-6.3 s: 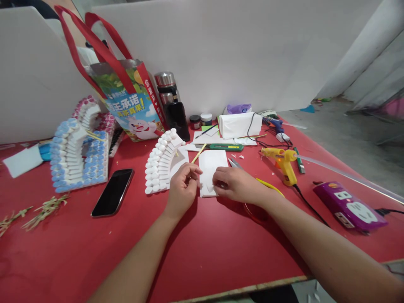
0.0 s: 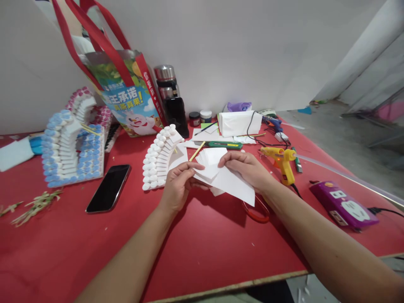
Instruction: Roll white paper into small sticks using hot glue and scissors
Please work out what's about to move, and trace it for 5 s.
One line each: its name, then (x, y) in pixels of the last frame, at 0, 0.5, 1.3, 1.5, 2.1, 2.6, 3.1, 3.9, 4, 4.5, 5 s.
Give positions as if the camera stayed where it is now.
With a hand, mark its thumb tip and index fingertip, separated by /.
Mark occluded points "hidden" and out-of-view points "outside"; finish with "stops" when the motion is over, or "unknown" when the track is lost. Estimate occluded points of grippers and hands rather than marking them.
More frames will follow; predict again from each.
single white tissue sheet: (226, 180) (222, 183) (224, 188) (224, 184) (224, 182) (226, 183) (229, 190) (229, 188) (232, 192) (241, 199) (251, 203)
left hand: (197, 170)/(203, 169) (200, 167)/(201, 165) (207, 171)/(207, 166) (208, 171)/(205, 169) (200, 170)/(204, 164) (205, 171)/(206, 167) (206, 175)/(210, 173) (201, 170)/(205, 167) (206, 174)/(211, 172) (207, 175)/(213, 172) (217, 186)/(214, 197)
right hand: (223, 164)/(222, 165) (220, 166)/(213, 160) (225, 172)/(217, 174) (219, 169)/(213, 158) (223, 170)/(217, 166) (231, 174)/(219, 174) (233, 151)/(215, 163) (229, 156)/(210, 166) (218, 163)/(206, 176) (211, 179)/(217, 186) (214, 185)/(219, 195)

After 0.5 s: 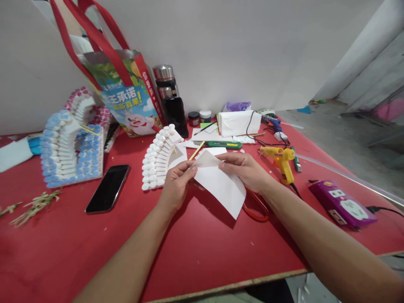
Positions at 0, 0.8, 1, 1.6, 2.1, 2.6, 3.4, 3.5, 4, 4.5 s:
single white tissue sheet: (221, 183) (224, 187) (224, 184) (224, 182) (226, 182) (228, 190) (228, 187) (232, 191) (240, 199) (251, 203)
left hand: (200, 167)/(201, 165) (207, 171)/(206, 166) (208, 171)/(204, 169) (199, 170)/(204, 164) (205, 171)/(205, 167) (206, 175)/(210, 173) (201, 170)/(205, 167) (205, 174)/(210, 172) (206, 175)/(212, 172) (217, 186)/(214, 196)
right hand: (220, 166)/(212, 160) (224, 172)/(216, 174) (218, 169)/(212, 158) (222, 170)/(216, 165) (230, 173)/(218, 173) (232, 151)/(215, 163) (228, 156)/(209, 165) (217, 163)/(205, 176) (211, 179)/(216, 186) (213, 185)/(219, 195)

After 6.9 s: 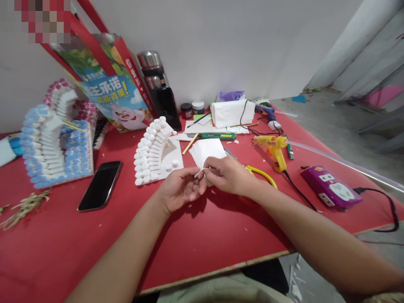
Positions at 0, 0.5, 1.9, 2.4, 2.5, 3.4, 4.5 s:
single white tissue sheet: (203, 171) (234, 192) (229, 188) (225, 185) (222, 183) (227, 185) (228, 181)
left hand: (200, 170)/(198, 179) (206, 171)/(202, 181) (204, 165)/(210, 172) (203, 165)/(207, 165) (202, 165)/(205, 164) stops
right hand: (208, 173)/(209, 175) (211, 172)/(213, 175) (204, 166)/(209, 169) (202, 164)/(210, 166) (205, 160)/(207, 166) (204, 165)/(204, 169) (204, 164)/(208, 165)

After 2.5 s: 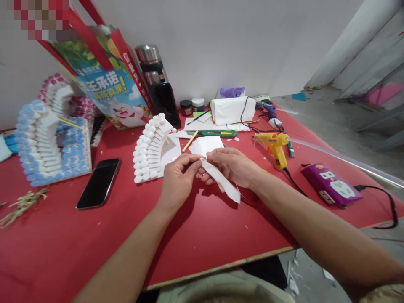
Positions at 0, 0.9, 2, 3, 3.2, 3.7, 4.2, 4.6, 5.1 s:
right hand: (205, 157)/(207, 164) (204, 163)/(204, 167) (204, 161)/(208, 163) (204, 166)/(209, 168) (206, 163)/(212, 168) (204, 162)/(211, 166) (205, 167)/(210, 171) (209, 149)/(199, 164) (204, 165)/(201, 164)

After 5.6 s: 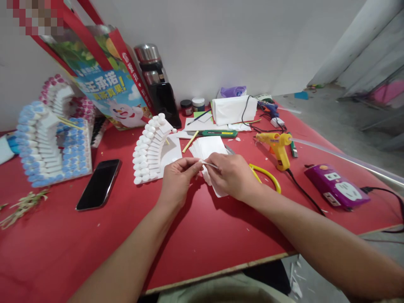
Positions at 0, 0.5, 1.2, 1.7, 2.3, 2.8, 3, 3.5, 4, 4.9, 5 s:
single white tissue sheet: (216, 182) (217, 185) (214, 174) (219, 181) (220, 186) (221, 189) (221, 188) (223, 184) (224, 185) (220, 179) (219, 180)
left hand: (206, 163)/(203, 163) (202, 163)/(201, 164) (203, 162)/(203, 163) (203, 162)/(202, 161) (202, 165)/(208, 163) (204, 171)/(198, 168) (205, 171)/(198, 172) (203, 168)/(199, 169) (205, 169)/(202, 163) stops
right hand: (208, 167)/(210, 172) (207, 154)/(200, 165) (206, 165)/(212, 173) (206, 163)/(211, 169) (207, 165)/(209, 172) (204, 171)/(201, 175) (204, 171)/(201, 176) (205, 168)/(203, 171) (204, 167)/(205, 170) (211, 148)/(206, 163) (209, 153)/(201, 168)

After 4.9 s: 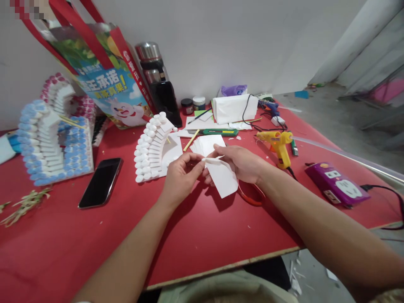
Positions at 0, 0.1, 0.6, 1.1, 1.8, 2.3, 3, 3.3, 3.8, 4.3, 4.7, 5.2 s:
single white tissue sheet: (222, 177) (221, 178) (222, 181) (218, 172) (227, 178) (231, 178) (207, 166) stops
right hand: (212, 146)/(207, 161) (210, 151)/(202, 166) (206, 166)/(202, 161) (211, 171)/(211, 169) (210, 152)/(204, 165) (204, 160)/(209, 171) (208, 164)/(216, 175) (209, 163)/(214, 173) (207, 163)/(214, 174) (208, 168)/(213, 176) (208, 168)/(213, 177) (210, 164)/(216, 174)

